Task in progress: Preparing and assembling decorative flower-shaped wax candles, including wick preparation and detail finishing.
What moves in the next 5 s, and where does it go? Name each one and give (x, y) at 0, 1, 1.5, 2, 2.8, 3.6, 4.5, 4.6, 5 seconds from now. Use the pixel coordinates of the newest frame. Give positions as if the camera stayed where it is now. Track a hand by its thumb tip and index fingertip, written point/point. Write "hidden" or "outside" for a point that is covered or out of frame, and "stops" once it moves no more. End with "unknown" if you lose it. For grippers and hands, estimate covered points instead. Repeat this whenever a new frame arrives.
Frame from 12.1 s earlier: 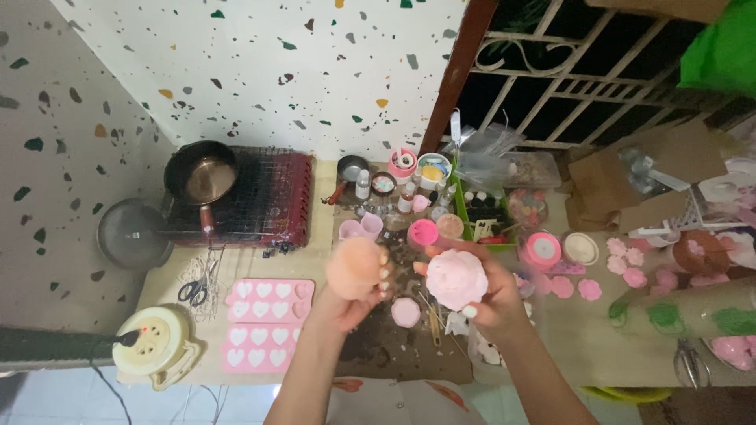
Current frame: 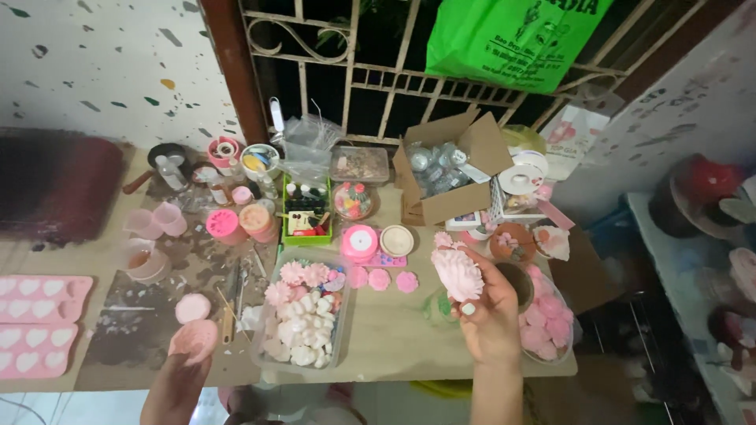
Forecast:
pale pink wax flower: (457, 274) (335, 245) (143, 208) (22, 157) (28, 165) stops
pink silicone flower mold: hidden (164, 319) (71, 305) (44, 311) outside outside outside outside outside
right hand: (463, 304)/(466, 252) (325, 261)/(328, 241) (127, 223)/(135, 188) (9, 171)/(13, 147) outside outside (21, 246)/(22, 240) (23, 243)/(19, 239) outside/(4, 243)

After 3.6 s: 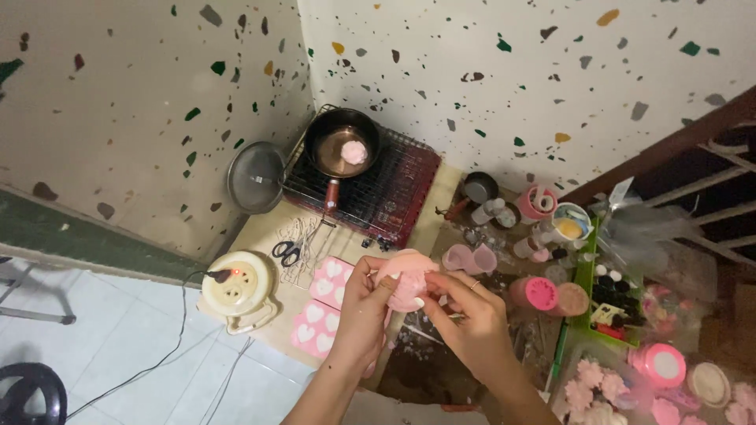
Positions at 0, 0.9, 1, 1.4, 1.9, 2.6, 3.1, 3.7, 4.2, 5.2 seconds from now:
pink silicone flower mold: (408, 280) (408, 289) (403, 280) (390, 273) (400, 269) (380, 257) (334, 194) (291, 146) (301, 150) (330, 160)
left hand: (395, 274)/(398, 264) (398, 278)/(393, 273) (393, 272)/(388, 271) (383, 269)/(374, 265) (390, 265)/(386, 263) (372, 257)/(370, 260) (338, 204)/(334, 210) (305, 160)/(308, 164) (317, 163)/(319, 170) (346, 170)/(342, 175)
right hand: (425, 301)/(428, 279) (436, 293)/(430, 282) (435, 289)/(426, 278) (412, 291)/(413, 277) (419, 284)/(414, 275) (406, 268)/(400, 262) (366, 199)/(364, 199) (348, 116)/(351, 112) (340, 173)/(338, 157) (363, 186)/(361, 173)

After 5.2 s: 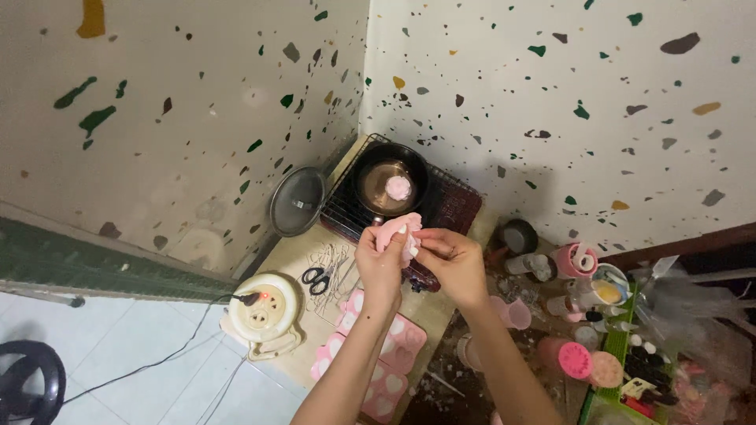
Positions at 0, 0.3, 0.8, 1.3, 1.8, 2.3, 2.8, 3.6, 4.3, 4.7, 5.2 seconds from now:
pink silicone flower mold: (399, 235) (401, 226) (394, 195) (372, 191) outside outside stops
black-handled scissors: (318, 279) (318, 279) (318, 279) (318, 279) (318, 279) (318, 279) (318, 279) (318, 279) (283, 298) (271, 348) outside
left hand: (400, 229)/(395, 233) (399, 218)/(395, 223) (399, 191)/(388, 195) (372, 194)/(366, 188) (435, 420)/(430, 406) outside/(417, 409) outside (245, 363)/(247, 378) (275, 286)/(278, 285) (301, 266)/(311, 261) (314, 301)/(318, 296)
right hand: (416, 249)/(416, 234) (418, 234)/(415, 222) (411, 198)/(407, 195) (424, 180)/(422, 181) outside outside outside (313, 324)/(323, 318) (286, 302)/(285, 314) (273, 354)/(270, 364) outside

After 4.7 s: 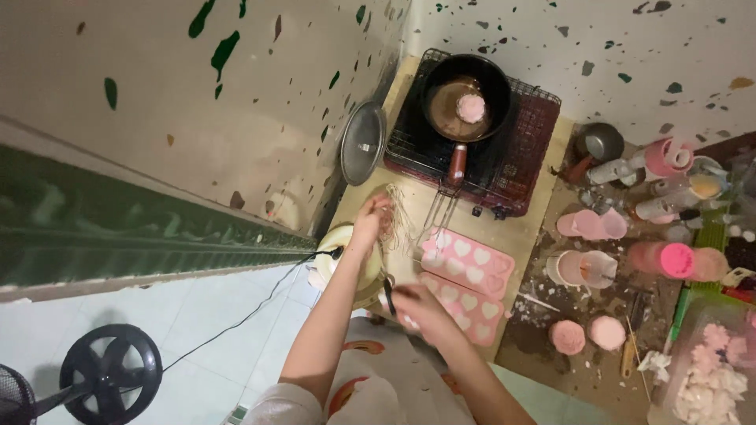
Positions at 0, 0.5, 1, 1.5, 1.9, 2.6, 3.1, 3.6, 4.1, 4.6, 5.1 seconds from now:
black-handled scissors: (389, 290) (476, 360) (487, 361) (470, 346) (461, 330) (472, 329) (479, 356) (482, 354) (470, 348) (451, 298) (454, 268)
bunch of white wick strings: (395, 215) (395, 210) (395, 211) (393, 220) (416, 254) (395, 220) (389, 215) (389, 215) (393, 213) (398, 212) (434, 232)
left hand: (380, 211)/(388, 204) (395, 244)/(397, 238) (397, 240)/(396, 235) (384, 234)/(386, 223) (421, 276)/(446, 252) (380, 247)/(399, 227) (370, 223)/(370, 221) (370, 211)/(366, 207) (376, 208)/(375, 205) (385, 204)/(388, 197) (428, 229)/(442, 205)
right hand: (390, 296)/(388, 306) (476, 358)/(466, 371) (488, 362)/(480, 373) (466, 354)/(465, 355) (461, 344)/(466, 343) (469, 337)/(472, 340) (479, 361)/(476, 367) (476, 357)/(475, 363) (471, 355)/(471, 358) (451, 309)/(456, 309) (452, 276)/(456, 277)

